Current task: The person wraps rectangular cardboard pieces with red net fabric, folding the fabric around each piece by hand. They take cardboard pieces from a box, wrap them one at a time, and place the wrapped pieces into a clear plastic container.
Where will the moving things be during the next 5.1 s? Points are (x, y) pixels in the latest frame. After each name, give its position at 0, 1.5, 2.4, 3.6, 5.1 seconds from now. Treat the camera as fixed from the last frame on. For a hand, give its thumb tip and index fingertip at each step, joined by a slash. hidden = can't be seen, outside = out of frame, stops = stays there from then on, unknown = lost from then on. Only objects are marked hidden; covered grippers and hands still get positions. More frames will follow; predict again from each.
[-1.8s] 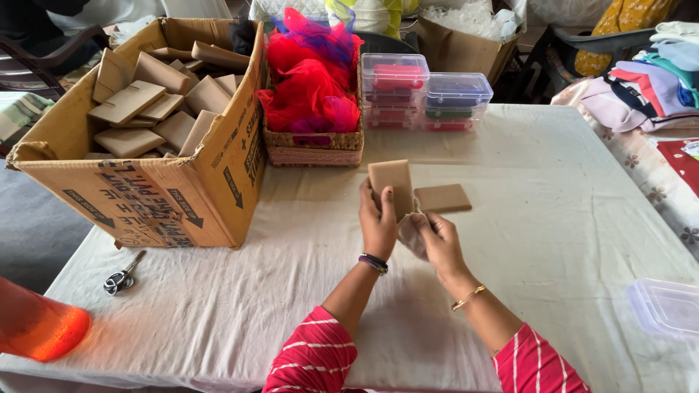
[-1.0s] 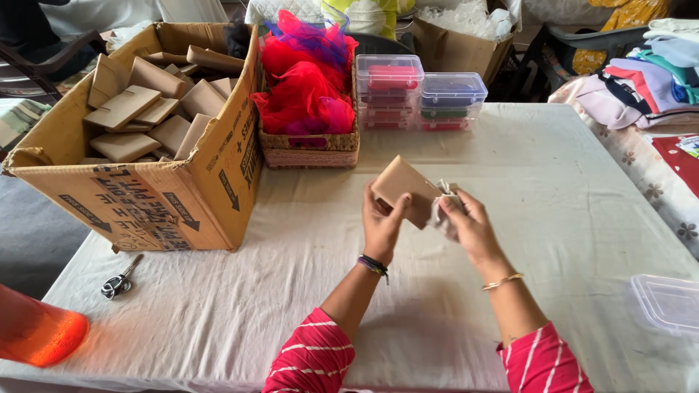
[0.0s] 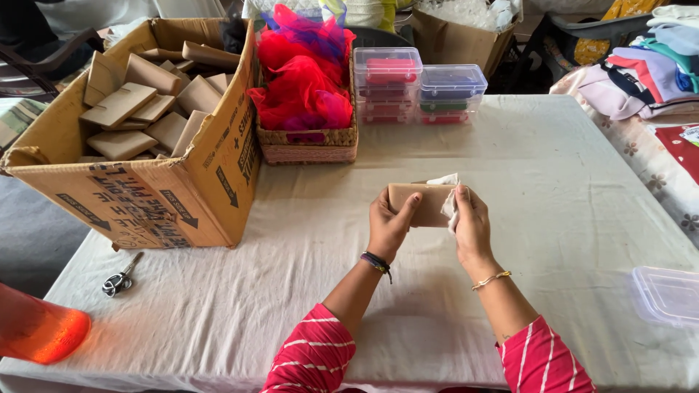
brown rectangular cardboard piece: (424, 205) (397, 201) (437, 223) (449, 253) (446, 241)
crumpled beige wiping cloth: (450, 201) (424, 220) (454, 206) (459, 194) (505, 196)
left hand: (415, 194)/(410, 192) (395, 184)/(389, 183) (430, 200)/(421, 196) (456, 219)/(469, 220) (300, 41)/(299, 8)
right hand: (460, 185)/(445, 197) (426, 208)/(419, 222) (455, 194)/(444, 202) (470, 187)/(464, 192) (504, 183)/(502, 189)

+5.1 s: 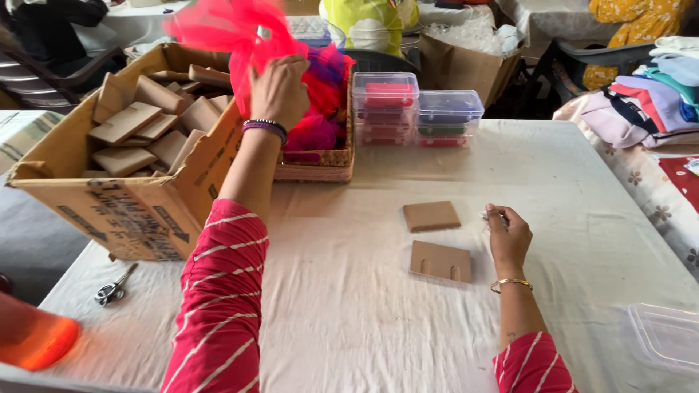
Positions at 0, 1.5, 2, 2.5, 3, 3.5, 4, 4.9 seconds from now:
brown rectangular cardboard piece: (440, 262) (440, 262) (436, 258) (492, 205) (509, 194) (427, 239) (429, 234) (427, 240)
brown rectangular cardboard piece: (431, 216) (431, 216) (431, 216) (430, 216) (432, 200) (413, 237) stops
crumpled beige wiping cloth: (491, 218) (408, 223) (281, 202) (282, 218) stops
red net fabric square: (242, 38) (344, 228) (339, 221) stops
left hand: (292, 67)/(291, 39) (391, 254)/(363, 206) (290, 218)/(277, 190) (418, 225)/(410, 198) (428, 217)/(417, 207) (403, 227)/(434, 232) (414, 235)/(412, 201) (417, 242)/(423, 252)
right hand: (489, 205)/(489, 211) (416, 226)/(431, 198) (421, 271)/(427, 219) (473, 224)/(478, 214) (513, 206)/(525, 197) (431, 226)/(425, 203) (408, 288)/(424, 194) (403, 290)/(417, 198)

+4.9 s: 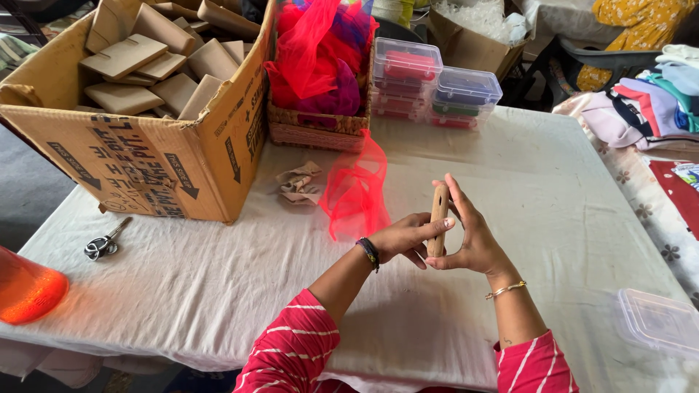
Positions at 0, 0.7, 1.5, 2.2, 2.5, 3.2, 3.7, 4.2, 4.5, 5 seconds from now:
brown rectangular cardboard piece: (439, 219) (441, 222) (476, 211) (494, 227) (524, 234) (487, 208) (503, 227) (510, 235) (493, 240) (482, 244)
brown rectangular cardboard piece: (434, 218) (435, 221) (472, 210) (492, 231) (524, 237) (487, 212) (501, 228) (510, 235) (493, 241) (479, 245)
red net fabric square: (355, 192) (355, 192) (348, 199) (419, 201) (414, 202) (424, 232) (432, 229) (416, 191) (429, 190) (407, 201)
left hand: (448, 218)/(441, 230) (449, 226)/(446, 228) (357, 195)/(356, 191) (377, 197)/(367, 187) (354, 153)/(352, 151) (400, 170)/(403, 148) (426, 193)/(424, 184) (447, 171)/(456, 147) (424, 201)/(419, 172) (359, 220)/(366, 214)
right hand: (426, 265)/(450, 174) (419, 263)/(443, 181) (454, 232)/(492, 166) (518, 247)/(469, 190) (560, 254)/(500, 186) (512, 192)/(484, 190) (504, 226)/(481, 195) (504, 229)/(486, 204) (480, 241)/(469, 223) (473, 260)/(466, 224)

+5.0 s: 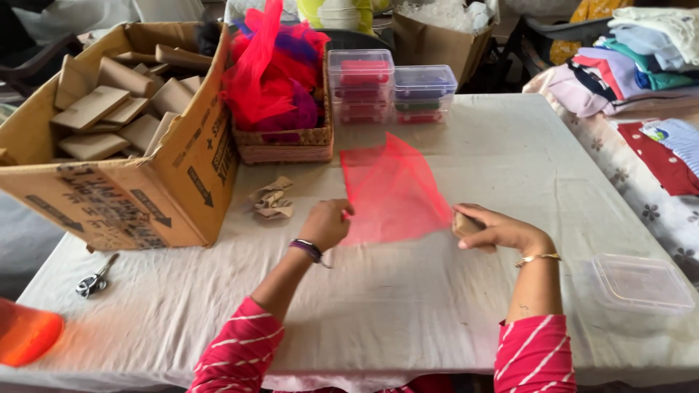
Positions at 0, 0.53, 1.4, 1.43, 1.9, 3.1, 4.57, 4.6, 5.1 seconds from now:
brown rectangular cardboard piece: (470, 227) (500, 196) (494, 189) (496, 188) (485, 196) (428, 210) (418, 220) stops
brown rectangular cardboard piece: (465, 228) (496, 198) (491, 191) (493, 191) (483, 198) (428, 215) (419, 226) stops
red net fabric square: (391, 194) (381, 196) (397, 198) (397, 199) (407, 204) (409, 207) (409, 207) (409, 207) (411, 215)
left hand: (346, 220)/(353, 213) (461, 234)/(437, 204) (470, 238)/(470, 224) (467, 236)/(470, 223) (497, 290)/(509, 272) (431, 243)/(420, 194) (407, 241)/(404, 210) (408, 241)/(404, 209) (418, 248)/(409, 199)
right hand: (462, 244)/(454, 210) (497, 214)/(485, 159) (508, 194)/(485, 152) (510, 194)/(487, 152) (507, 203)/(468, 164) (413, 226)/(453, 173) (467, 264)/(455, 203) (468, 263)/(457, 209) (480, 240)/(478, 238)

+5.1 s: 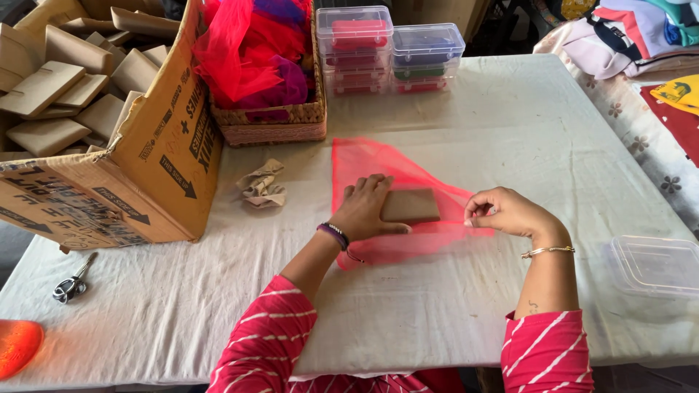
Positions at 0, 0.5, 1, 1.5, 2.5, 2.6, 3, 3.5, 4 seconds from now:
red net fabric square: (395, 205) (394, 222) (399, 202) (398, 199) (401, 200) (403, 196) (399, 192) (400, 185) (402, 183)
left hand: (405, 239)/(394, 185) (389, 212)/(392, 207) (410, 177)/(408, 145) (420, 137)/(422, 131) (378, 209)/(377, 192) (395, 259)/(392, 243) (380, 234)/(378, 230) (387, 195)/(376, 187) (409, 235)/(407, 190)
right hand: (470, 226)/(468, 224) (440, 202)/(432, 180) (458, 173)/(461, 161) (442, 178)/(459, 153) (451, 208)/(456, 194) (459, 232)/(458, 217) (461, 232)/(458, 226) (448, 210)/(448, 187) (459, 202)/(462, 205)

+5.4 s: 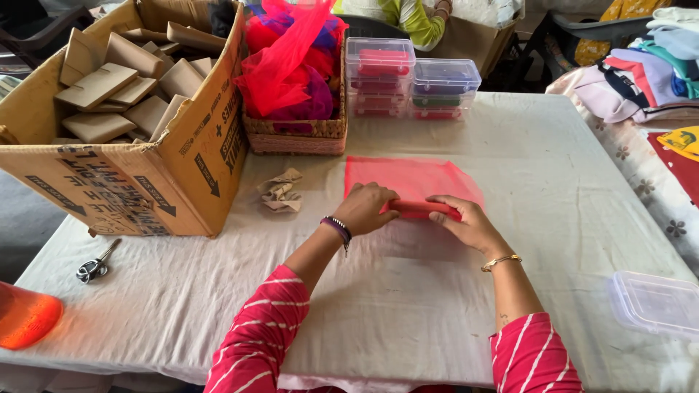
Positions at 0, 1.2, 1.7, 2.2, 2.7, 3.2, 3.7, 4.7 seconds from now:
brown rectangular cardboard piece: (415, 207) (412, 217) (412, 217) (411, 217) (415, 208) (407, 193) (406, 184) (393, 224)
red net fabric square: (411, 190) (418, 204) (410, 205) (406, 202) (413, 200) (408, 191) (409, 181) (411, 224)
left hand: (398, 215)/(396, 202) (372, 202)/(360, 183) (345, 185)/(343, 177) (395, 224)/(396, 206) (397, 218)/(394, 204) (384, 189)/(376, 174) (392, 201)/(393, 180) (377, 228)/(375, 217)
right hand: (430, 216)/(428, 200) (492, 193)/(494, 186) (477, 195)/(481, 195) (437, 222)/(439, 202) (425, 219)/(423, 199) (433, 189)/(433, 178) (417, 199)/(421, 178) (466, 227)/(462, 207)

